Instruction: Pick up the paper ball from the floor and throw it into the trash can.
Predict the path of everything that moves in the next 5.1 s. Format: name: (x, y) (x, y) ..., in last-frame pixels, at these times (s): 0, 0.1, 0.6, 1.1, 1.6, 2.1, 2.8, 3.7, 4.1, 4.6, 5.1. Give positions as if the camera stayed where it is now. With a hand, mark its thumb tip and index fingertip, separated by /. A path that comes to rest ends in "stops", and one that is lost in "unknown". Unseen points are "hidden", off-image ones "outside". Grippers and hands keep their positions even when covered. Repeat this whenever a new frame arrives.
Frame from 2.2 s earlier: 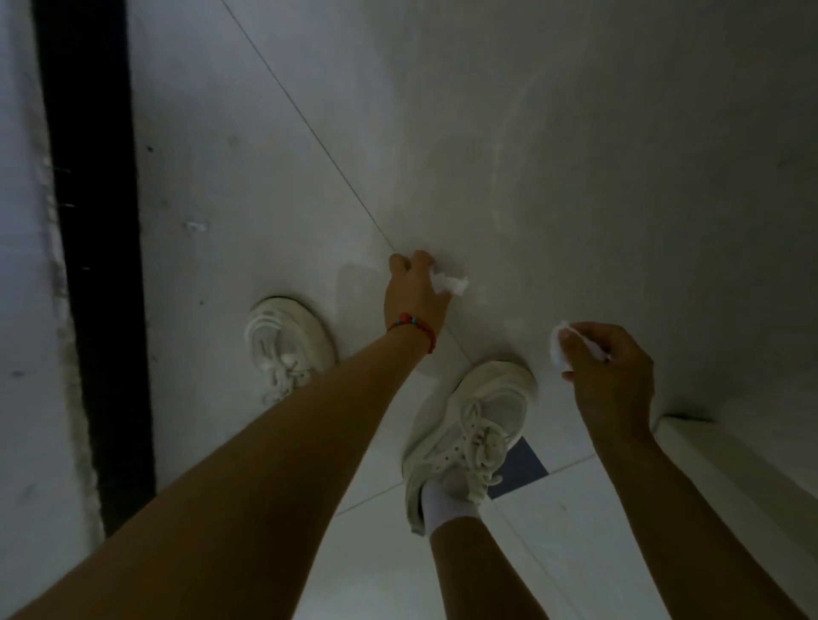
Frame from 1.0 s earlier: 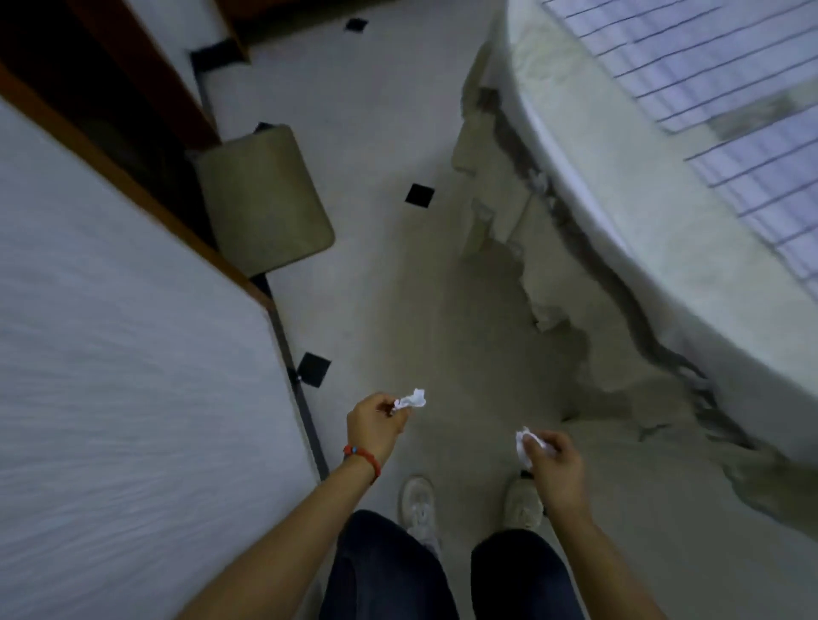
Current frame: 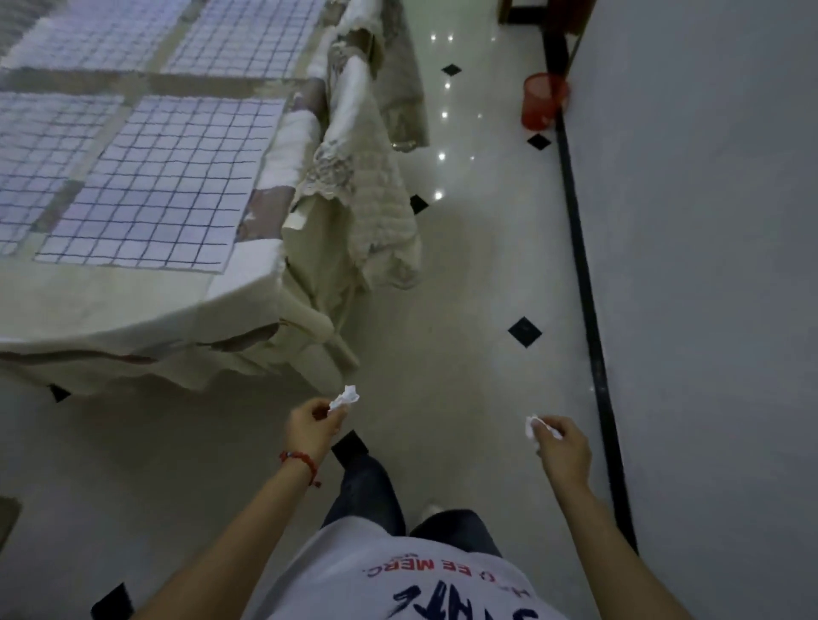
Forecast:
twisted white paper wad: (344, 398) (360, 372) (454, 234) (518, 115) (498, 60) outside outside outside (562, 2) outside hidden
crumpled white paper wad: (537, 428) (544, 412) (578, 270) (612, 177) (594, 77) (590, 22) outside (569, 13) (568, 25) outside hidden
left hand: (346, 405)/(343, 423) (361, 381)/(357, 400) (451, 258)/(435, 262) (506, 145)/(503, 140) (490, 89)/(490, 89) outside outside (550, 7)/(548, 5) (557, 15)/(549, 23) outside outside
right hand: (533, 419)/(531, 424) (542, 403)/(540, 409) (573, 264)/(572, 265) (609, 171)/(611, 167) (593, 64)/(593, 67) (589, 14)/(588, 14) outside (569, 14)/(571, 10) (572, 22)/(570, 29) outside outside

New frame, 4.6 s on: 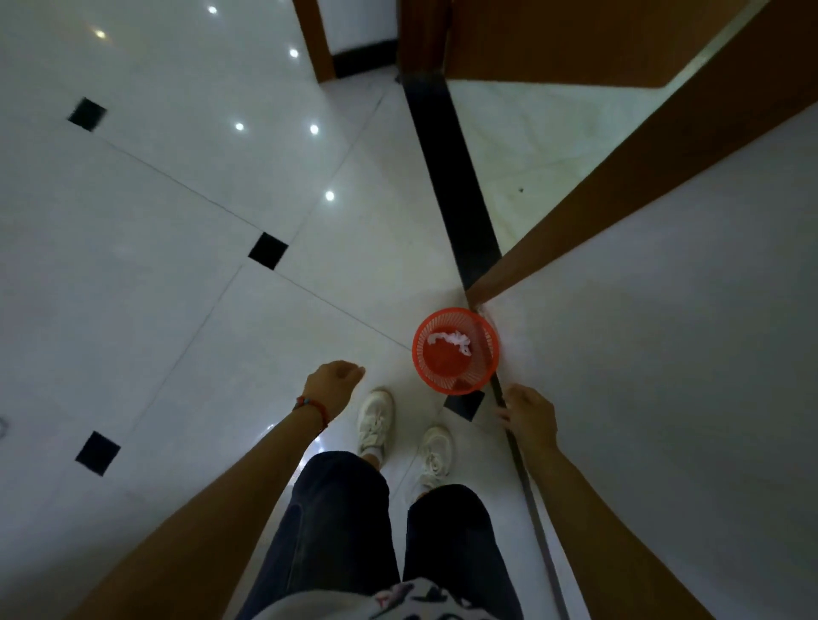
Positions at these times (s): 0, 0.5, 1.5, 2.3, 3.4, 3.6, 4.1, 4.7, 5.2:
large white paper ball: (3, 426) (3, 426) (3, 426) (3, 426) (3, 426) (3, 426) outside outside outside
left hand: (362, 367)/(359, 372) (140, 472)/(155, 474) outside outside outside outside outside outside outside
right hand: (506, 389)/(498, 393) (345, 351)/(344, 358) outside outside outside outside outside outside outside

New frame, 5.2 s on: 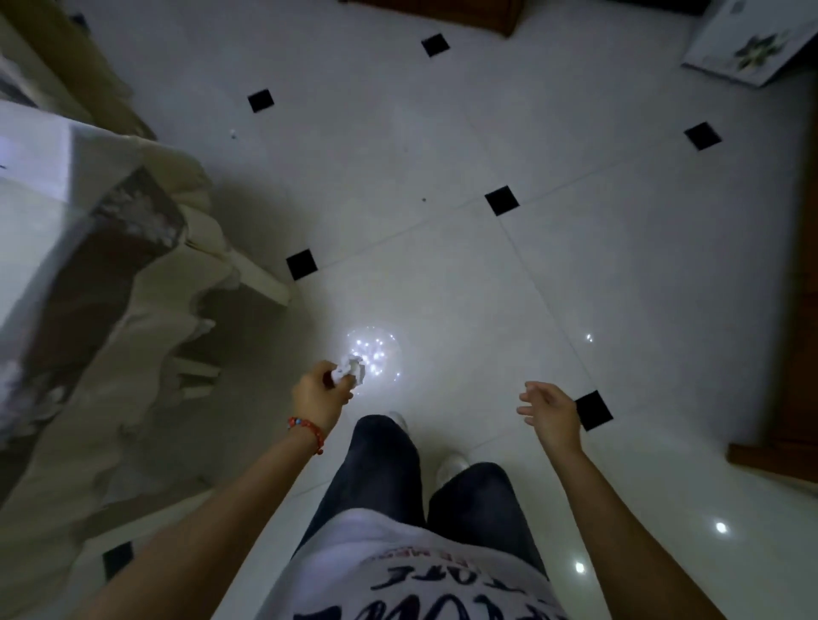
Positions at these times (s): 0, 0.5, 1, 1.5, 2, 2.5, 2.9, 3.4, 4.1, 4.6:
large white paper ball: (349, 371) (280, 244) (266, 76) outside outside outside (109, 13) (205, 124) (213, 132) (91, 21)
small white paper ball: (233, 133) (233, 133) (233, 133) (233, 133) (233, 133) (233, 133) (233, 133) (233, 133) (215, 106) outside
left hand: (349, 372)/(349, 382) (285, 252)/(282, 255) (271, 83)/(270, 85) (196, 6)/outside outside outside (113, 11)/(108, 4) (204, 119)/(207, 123) (213, 128)/(215, 132) (89, 13)/(94, 20)
right hand: (527, 386)/(522, 385) (459, 221)/(452, 221) (431, 80)/(426, 84) outside outside outside outside (215, 109)/(216, 112) (213, 106)/(214, 110) outside

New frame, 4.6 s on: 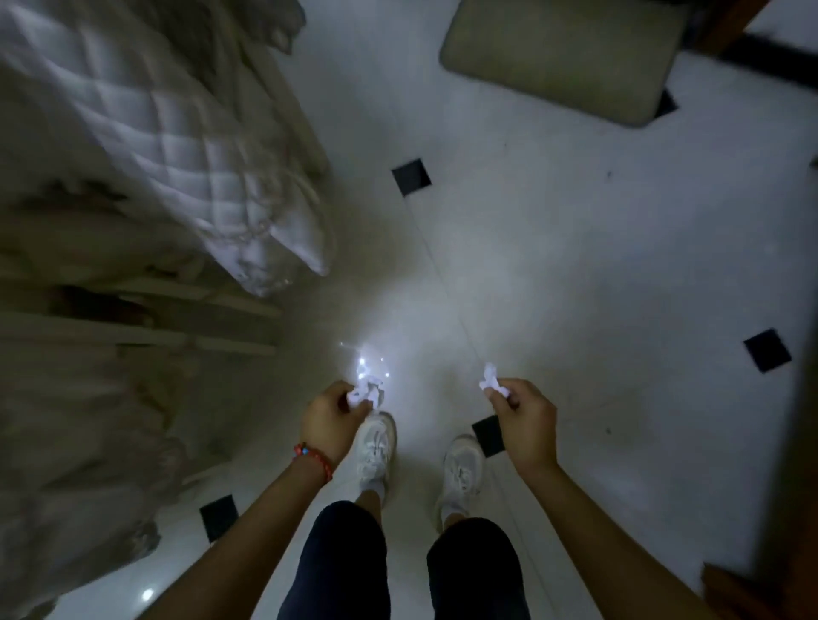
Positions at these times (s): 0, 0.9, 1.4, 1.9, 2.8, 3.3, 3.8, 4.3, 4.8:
large white paper ball: (366, 395) outside outside outside outside outside outside outside outside
small white paper ball: (492, 380) outside outside outside outside outside outside outside outside
left hand: (374, 398)/(362, 405) outside outside outside outside outside outside outside outside
right hand: (488, 388)/(483, 393) outside outside outside outside outside outside outside outside

